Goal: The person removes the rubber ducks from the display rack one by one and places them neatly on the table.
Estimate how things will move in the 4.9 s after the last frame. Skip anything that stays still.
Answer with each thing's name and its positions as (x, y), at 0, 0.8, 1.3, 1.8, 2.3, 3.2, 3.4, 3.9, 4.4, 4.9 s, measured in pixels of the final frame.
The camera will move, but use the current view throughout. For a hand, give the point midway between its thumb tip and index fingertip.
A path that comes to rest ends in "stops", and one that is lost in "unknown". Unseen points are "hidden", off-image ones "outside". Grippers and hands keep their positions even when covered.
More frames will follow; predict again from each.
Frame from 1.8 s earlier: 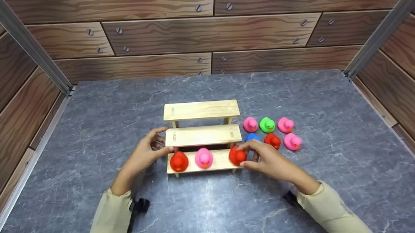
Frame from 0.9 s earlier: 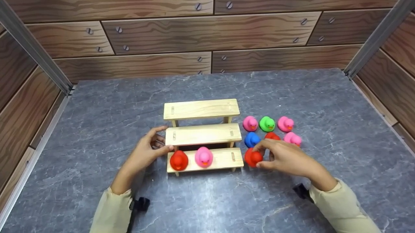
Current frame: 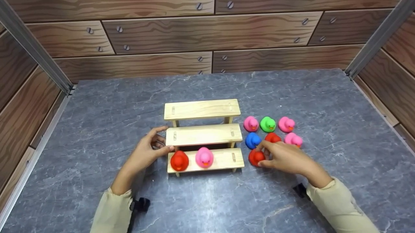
pink rubber duck: (204, 157) (204, 157) (204, 157) (204, 157) (204, 157) (204, 157) (204, 157) (205, 158) (204, 157) (217, 160)
right hand: (263, 161) (265, 160) (260, 157) (248, 155) (240, 156) (220, 160) (217, 161) (212, 161) (212, 162) (224, 164)

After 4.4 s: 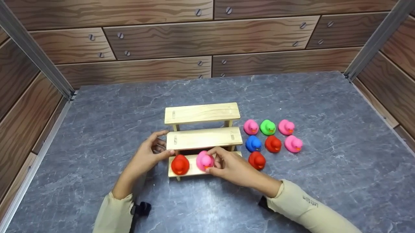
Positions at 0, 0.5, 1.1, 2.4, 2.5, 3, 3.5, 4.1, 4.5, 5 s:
pink rubber duck: (205, 161) (217, 163) (242, 158) (276, 154) (277, 156) (279, 160) stops
right hand: (213, 165) (225, 168) (249, 165) (283, 160) (284, 161) (285, 164) (287, 165) (287, 165) (286, 162) (275, 161)

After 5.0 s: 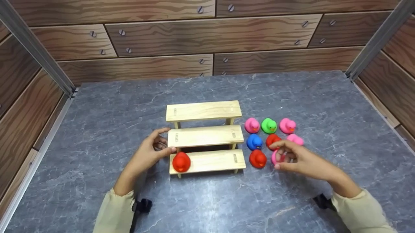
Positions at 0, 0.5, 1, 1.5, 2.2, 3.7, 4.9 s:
red rubber duck: (182, 162) (182, 162) (182, 162) (182, 162) (182, 162) (181, 165) (233, 148)
right hand: (276, 159) (268, 158) (244, 162) (218, 168) (196, 170) (188, 169) (240, 155)

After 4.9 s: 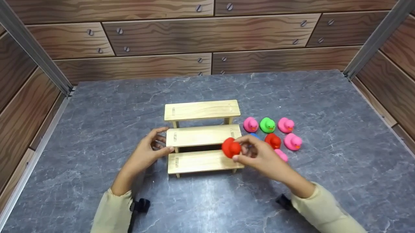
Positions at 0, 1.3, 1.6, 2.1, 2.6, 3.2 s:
red rubber duck: (231, 148) (293, 142) (295, 142) (297, 148) (297, 154) hidden
right hand: (239, 154) (298, 147) (300, 147) (302, 153) (304, 159) unknown

